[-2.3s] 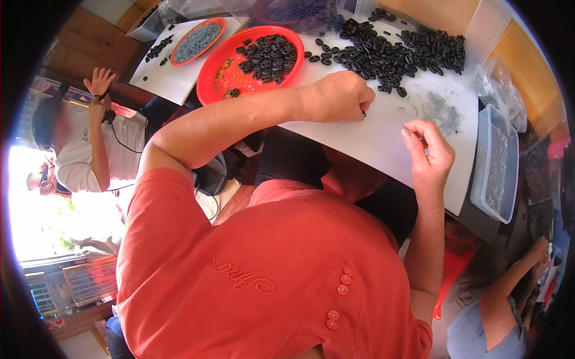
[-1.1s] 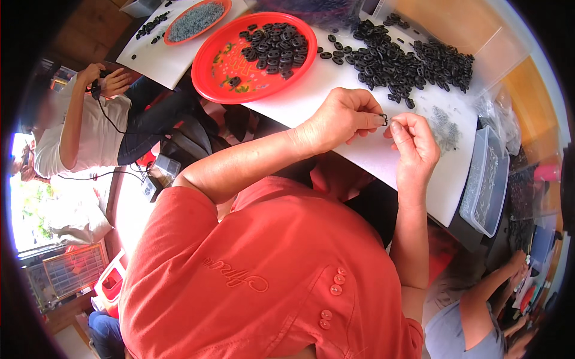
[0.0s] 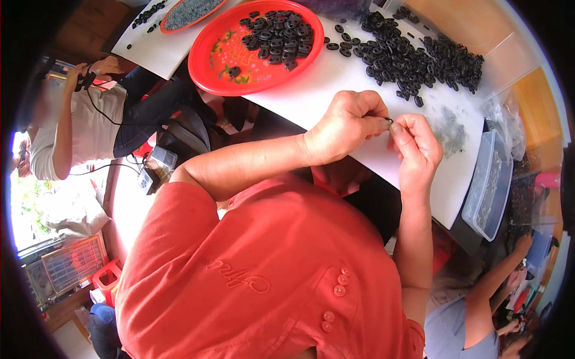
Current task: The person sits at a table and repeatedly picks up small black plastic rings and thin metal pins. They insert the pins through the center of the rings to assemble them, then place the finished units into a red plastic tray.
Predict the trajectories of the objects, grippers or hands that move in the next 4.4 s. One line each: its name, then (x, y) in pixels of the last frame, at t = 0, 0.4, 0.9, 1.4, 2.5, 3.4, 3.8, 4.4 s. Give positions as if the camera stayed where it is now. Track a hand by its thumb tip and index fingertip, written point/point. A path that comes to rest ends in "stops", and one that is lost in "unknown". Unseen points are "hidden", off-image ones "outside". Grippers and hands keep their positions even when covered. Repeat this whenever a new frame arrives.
small black plastic insert: (389, 121) (389, 116) (393, 118) (405, 119) (395, 121) (391, 124) (389, 109) (394, 114)
left hand: (386, 124)/(384, 123) (383, 120)/(382, 118) (388, 124)/(387, 121) (190, 44)/(193, 26) (304, 56)/(303, 49) (389, 121)/(388, 123) (386, 109)/(386, 113) (391, 118)/(388, 116)
right hand: (395, 122)/(396, 129) (397, 121)/(402, 120) (399, 123)/(398, 123) (412, 124)/(410, 124) (404, 127)/(403, 127) (410, 133)/(413, 126) (453, 304)/(450, 290) (461, 256)/(456, 248)

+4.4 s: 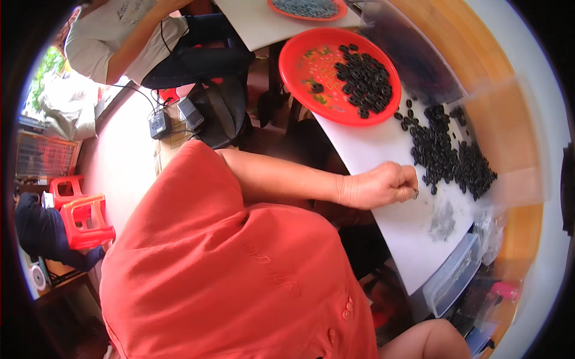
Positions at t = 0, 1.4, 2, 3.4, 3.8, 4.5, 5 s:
small black plastic insert: (416, 194) hidden hidden (404, 210) (407, 206) (412, 192) (412, 190)
black oval plastic ring: hidden hidden hidden (402, 149) (403, 152) (428, 202) (421, 191)
left hand: (413, 196)/(410, 193) (407, 219)/(407, 214) (407, 224)/(407, 218) (399, 214)/(398, 207) (401, 209)/(402, 205) (410, 193)/(406, 193) (411, 192)/(405, 191)
right hand: (418, 317)/(417, 310) (407, 120)/(410, 103) (409, 119)/(416, 106) (409, 154)/(408, 146) (409, 153)/(409, 149) (428, 206)/(434, 199) (423, 198)/(428, 191)

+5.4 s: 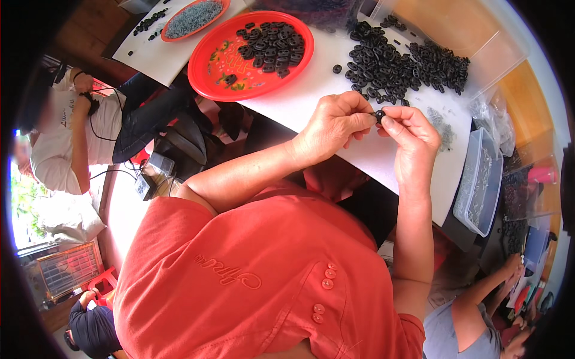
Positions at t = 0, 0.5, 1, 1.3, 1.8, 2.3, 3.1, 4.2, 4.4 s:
black oval plastic ring: (380, 116) (374, 121) (371, 129) (368, 131) (362, 124) hidden hidden hidden hidden
left hand: (372, 120)/(370, 120) (371, 135)/(376, 114) (372, 146)/(374, 123) (371, 147)/(371, 127) (361, 133)/(357, 119) (357, 104)/(366, 91) (405, 122)/(404, 121) (397, 131)/(399, 124) (396, 129)/(400, 123)
right hand: (387, 119)/(388, 111) (383, 120)/(384, 116) (381, 125)/(376, 132) (377, 129)/(371, 137) (371, 125)/(365, 131) outside (425, 315)/(419, 318) (406, 132)/(405, 134) (407, 131)/(403, 135)

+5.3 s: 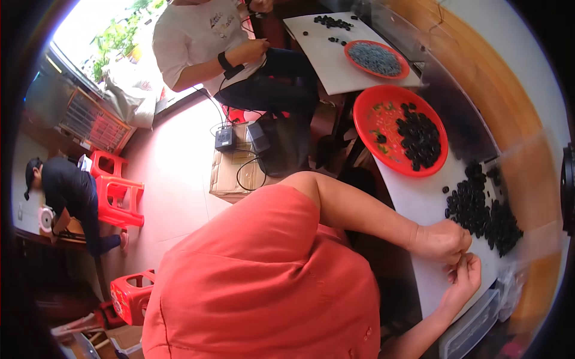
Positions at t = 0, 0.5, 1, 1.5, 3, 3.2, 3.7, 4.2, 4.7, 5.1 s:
thin metal pin: hidden hidden (461, 255) (460, 252) hidden hidden hidden hidden hidden (449, 274)
left hand: (454, 260)/(455, 250) (458, 257)/(455, 253) (458, 253)/(453, 256) (463, 248)/(458, 251) (407, 309)/(418, 316) outside outside (292, 358)/outside outside (430, 281)/(439, 275)
right hand: (465, 255)/(463, 257) (464, 256)/(462, 256) (463, 258)/(461, 257) (462, 255)/(461, 256) (450, 271)/(453, 270) (442, 268)/(445, 266) (444, 276)/(446, 276) (441, 270)/(444, 269) (440, 272)/(443, 272) (447, 277)/(450, 276)

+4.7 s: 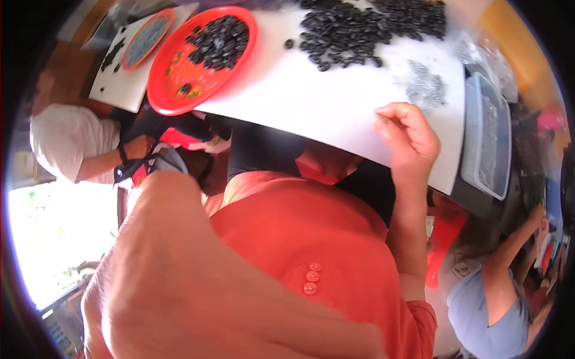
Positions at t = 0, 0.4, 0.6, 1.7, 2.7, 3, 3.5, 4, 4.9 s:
small black plastic insert: hidden hidden hidden hidden (353, 81) (354, 81) (352, 86) (358, 89) (350, 96)
thin metal pin: hidden (394, 112) (388, 110) (388, 110) (360, 80) (362, 81) hidden hidden hidden
left hand: outside (349, 152)/(356, 134) (349, 71)/(344, 64) (344, 86)/(344, 78) (350, 85)/(349, 87) (352, 84)/(351, 86) (349, 91)/(348, 90) (344, 83)/(348, 87) (347, 95)/(345, 102)
right hand: (380, 120)/(382, 117) (395, 117)/(398, 113) (393, 115)/(395, 113) (390, 116)/(393, 113) (365, 83)/(365, 81) (367, 82)/(368, 81) (359, 89)/(363, 90) (368, 91)/(371, 91) (359, 97)/(363, 97)

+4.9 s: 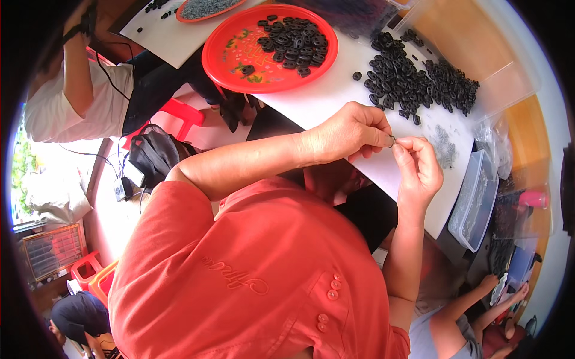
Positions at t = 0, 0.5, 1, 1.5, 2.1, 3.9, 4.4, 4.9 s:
black oval plastic ring: (357, 76) (357, 76) (358, 81) (363, 83) (405, 113) (394, 127) (394, 136) (346, 58)
small black plastic insert: (391, 141) (369, 119) (368, 114) (365, 108) (391, 108) hidden hidden hidden
thin metal pin: hidden (375, 120) (374, 114) (370, 109) hidden hidden hidden hidden
left hand: (392, 140)/(385, 144) (368, 119)/(366, 122) (365, 112)/(364, 117) (361, 108)/(359, 112) (388, 110)/(385, 113) (389, 137)/(397, 123) (397, 149)/(398, 136) (340, 68)/(346, 52)
right hand: (397, 144)/(401, 145) (380, 89)/(379, 88) (365, 78)/(366, 77) (369, 86)/(369, 81) (408, 116)/(411, 107) (404, 127)/(395, 132) (407, 134)/(392, 141) (431, 129)/(419, 131)

